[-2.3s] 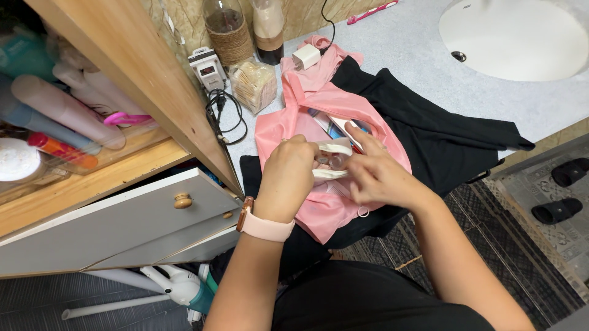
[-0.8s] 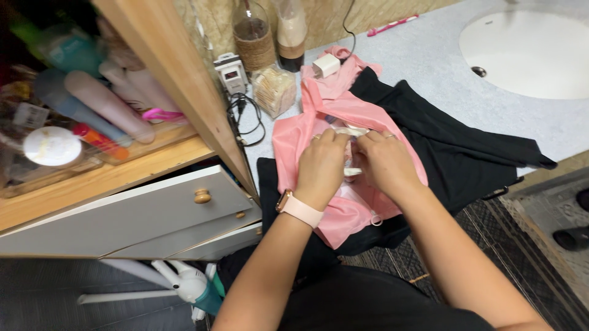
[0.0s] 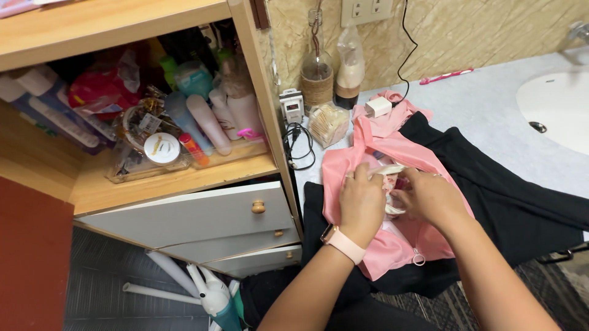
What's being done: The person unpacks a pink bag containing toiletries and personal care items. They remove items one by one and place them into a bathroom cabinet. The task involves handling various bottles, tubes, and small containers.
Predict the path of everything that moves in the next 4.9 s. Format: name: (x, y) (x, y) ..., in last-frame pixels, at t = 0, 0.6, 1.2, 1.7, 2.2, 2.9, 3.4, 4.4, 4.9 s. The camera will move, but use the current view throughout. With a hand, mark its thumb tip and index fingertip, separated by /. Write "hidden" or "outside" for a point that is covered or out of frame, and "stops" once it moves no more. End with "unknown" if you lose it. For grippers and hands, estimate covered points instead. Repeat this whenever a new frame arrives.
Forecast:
clear zip pouch with white trim: (391, 189) (383, 188) (394, 189) (395, 205) (383, 207) (383, 207) (383, 207) (383, 207) (376, 210)
pink floral hand cream tube: hidden hidden (402, 186) (376, 173) (337, 180) (184, 139) (215, 116) (210, 105) (208, 99)
pink floral hand cream tube: hidden hidden (408, 168) (391, 158) (388, 164) (343, 157) (227, 117) (226, 116) (222, 116)
left hand: (381, 189)/(380, 177) (378, 194)/(380, 170) (383, 195)/(382, 169) (387, 184)/(377, 172) (348, 183)/(346, 174) (192, 149)/(164, 139) (211, 121)/(198, 109) (196, 143)/(175, 113) (348, 204)/(344, 195)
right hand: (396, 194)/(403, 178) (380, 199)/(395, 187) (409, 171)/(409, 159) (394, 168)/(387, 148) (397, 142)/(389, 146) (362, 135)/(363, 130) (214, 109)/(203, 104) (219, 124)/(199, 103) (371, 205)/(367, 205)

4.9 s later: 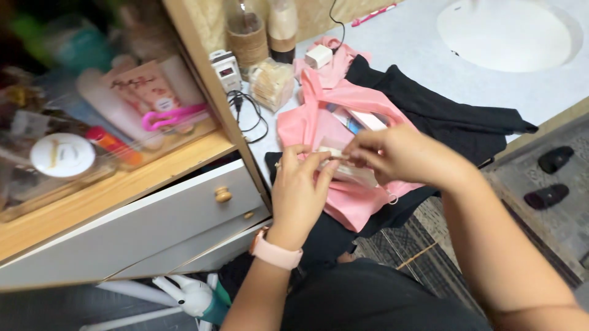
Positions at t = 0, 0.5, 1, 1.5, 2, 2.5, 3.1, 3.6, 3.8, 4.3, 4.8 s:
clear zip pouch with white trim: (348, 164) (345, 162) (346, 164) (344, 178) (344, 178) (344, 178) (344, 178) (350, 167) (346, 166) (346, 166) (359, 168)
peach floral hand cream tube: hidden hidden (347, 154) (350, 102) (103, 128) (133, 109) (144, 110) stops
left hand: (334, 163)/(327, 155) (348, 159)/(332, 134) (338, 154)/(335, 144) (315, 154)/(312, 148) (152, 164)/(119, 147) (148, 149)/(132, 127) (239, 172)/(237, 168) (346, 179)/(337, 155) (348, 175)/(338, 145) (345, 171)/(333, 143) (342, 174)/(343, 162)
right hand: (357, 158)/(351, 159) (373, 156)/(358, 144) (358, 153)/(359, 145) (382, 91)/(382, 82) (97, 105)/(81, 80) (143, 107)/(123, 84) (348, 175)/(337, 167) (373, 159)/(361, 143) (353, 168)/(348, 145) (347, 162)/(342, 155) (368, 145)/(362, 136)

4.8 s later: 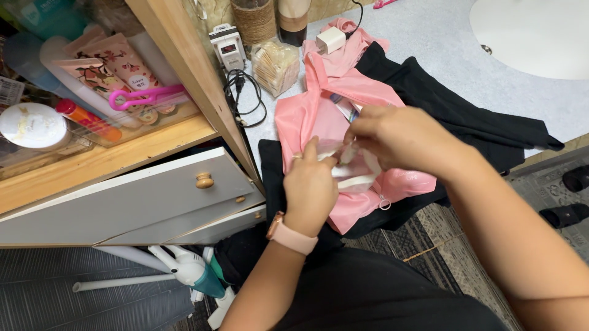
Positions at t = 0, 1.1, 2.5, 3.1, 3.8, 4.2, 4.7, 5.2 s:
clear zip pouch with white trim: (352, 167) (354, 159) (352, 163) (329, 185) stops
peach floral hand cream tube: (103, 85) (103, 85) (103, 85) (103, 85) (103, 85) (103, 85) (103, 85) (124, 87)
plain white tube: hidden hidden (334, 166) outside (58, 107) (64, 102) (112, 99) hidden
small white tube with green cap: hidden hidden (371, 135) (266, 150) (168, 145) (186, 139) (205, 174) (219, 168)
left hand: (331, 173)/(334, 160) (349, 169)/(349, 169) (306, 173)/(316, 145) outside outside outside (67, 95)/(67, 79) (108, 98)/(83, 48)
right hand: (359, 146)/(354, 135) (379, 165)/(370, 157) (374, 143)/(371, 132) (281, 151)/(278, 135) (175, 151)/(163, 132) (190, 145)/(183, 126) (188, 165)/(149, 112) (204, 157)/(177, 109)

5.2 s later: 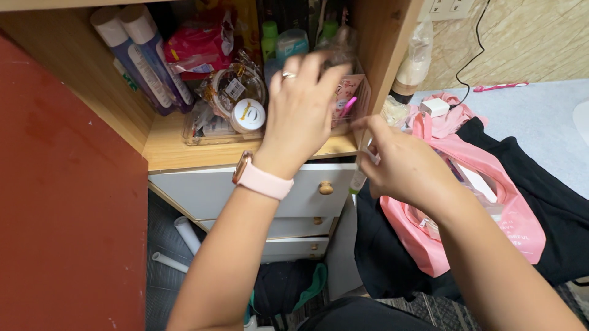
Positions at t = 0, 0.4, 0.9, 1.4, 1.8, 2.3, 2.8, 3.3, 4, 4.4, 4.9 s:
clear zip pouch with white trim: (469, 198) (469, 198) (469, 198) (469, 198) (469, 198) (469, 198) (456, 199) (457, 203) (438, 196) (435, 198) (444, 200)
pink floral hand cream tube: (352, 87) (353, 89) (349, 88) (350, 84) (348, 90) (346, 98) stops
peach floral hand cream tube: (328, 101) (333, 104) (339, 108) (335, 105) (332, 102) (329, 99) stops
small white tube with green cap: (360, 175) (350, 181) (353, 166) (334, 111) (319, 108) (316, 116) stops
bright pink plastic tongs: (349, 106) (361, 95) stops
left hand: (326, 104)/(341, 71) (349, 97)/(342, 84) (350, 91)/(338, 77) (329, 84)/(337, 75) (325, 69)/(338, 52) (300, 124)/(306, 109) (429, 205)/(433, 200) (443, 210)/(448, 185) (435, 208)/(443, 189) (427, 211)/(425, 202) (430, 200)/(435, 196)
right hand: (364, 160)/(358, 121) (359, 159)/(357, 104) (356, 147)/(349, 113) (352, 115)/(347, 101) (327, 104)/(330, 93) (342, 120)/(321, 97) (479, 185)/(476, 186) (468, 232)/(454, 207) (429, 205)/(428, 202) (421, 213)/(418, 208) (436, 207)/(430, 203)

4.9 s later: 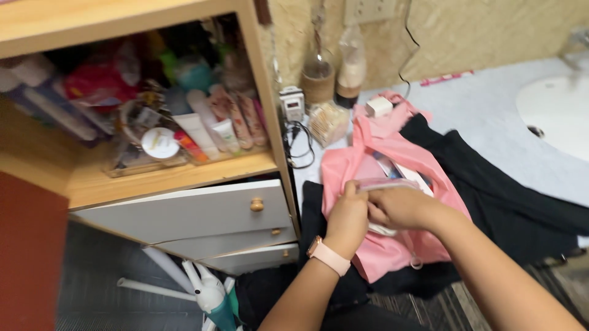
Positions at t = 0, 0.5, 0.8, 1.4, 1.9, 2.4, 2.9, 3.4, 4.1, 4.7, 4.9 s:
clear zip pouch with white trim: (385, 200) (372, 192) (387, 203) (382, 195) stops
small white and orange toothpaste tube: hidden (359, 186) (346, 168) (339, 200) (247, 211) (163, 87) hidden hidden (182, 149) (183, 128) (191, 131)
mini red and blue toothpaste tube: hidden (384, 187) (416, 166) (350, 197) (266, 188) (272, 187) (272, 197) (267, 186) (249, 194) (258, 186) (260, 186)
small clear plastic item: hidden hidden hidden (338, 167) (254, 196) (163, 67) (214, 43) (198, 39) hidden hidden hidden
left hand: (364, 205)/(369, 200) (362, 191)/(367, 179) (342, 171)/(341, 158) (328, 171)/(340, 160) (261, 215)/(247, 181) (178, 92)/(156, 74) (211, 39)/(206, 34) (195, 44)/(184, 34) (166, 156)/(156, 154) (184, 133)/(169, 123) (195, 132)/(181, 124)
right hand: (368, 211)/(365, 207) (387, 181)/(386, 190) (424, 153)/(404, 163) (358, 200)/(352, 191) (263, 190)/(262, 179) (273, 180)/(267, 180) (273, 191)/(266, 192) (271, 180)/(269, 181) (246, 189)/(250, 190) (255, 182)/(260, 180) (257, 181)/(260, 181)

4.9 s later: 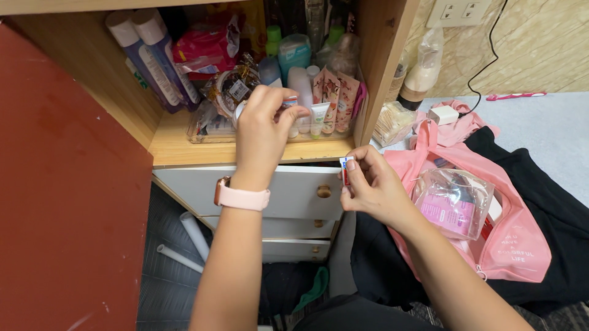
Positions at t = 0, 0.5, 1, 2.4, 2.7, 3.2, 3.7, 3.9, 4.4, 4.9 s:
clear zip pouch with white trim: (453, 202) (453, 202) (453, 202) (453, 202) (454, 198) (464, 196) (475, 181) (464, 164) (419, 210) (421, 203)
small white and orange toothpaste tube: (291, 107) (304, 115) stops
mini red and blue toothpaste tube: (346, 171) (346, 156) (316, 124) hidden hidden hidden hidden hidden hidden hidden
pale pink bottle: hidden hidden hidden hidden hidden hidden hidden (475, 226) (475, 226) (484, 207)
left hand: (303, 107)/(291, 97) (296, 99)/(295, 98) (282, 100)/(288, 87) (390, 186)/(388, 177) (434, 208)/(427, 188) (435, 206)/(425, 186) (450, 192)/(438, 182) (449, 167)/(431, 154) (409, 196)/(392, 174) (405, 193)/(398, 170)
right hand: (344, 166)/(346, 166) (348, 154)/(352, 148) (329, 130)/(334, 124) (441, 177)/(436, 169) (491, 193)/(501, 176) (510, 226)/(520, 205) (514, 190)/(532, 148) (500, 163)/(503, 138) (457, 219)/(450, 204) (466, 196)/(483, 173)

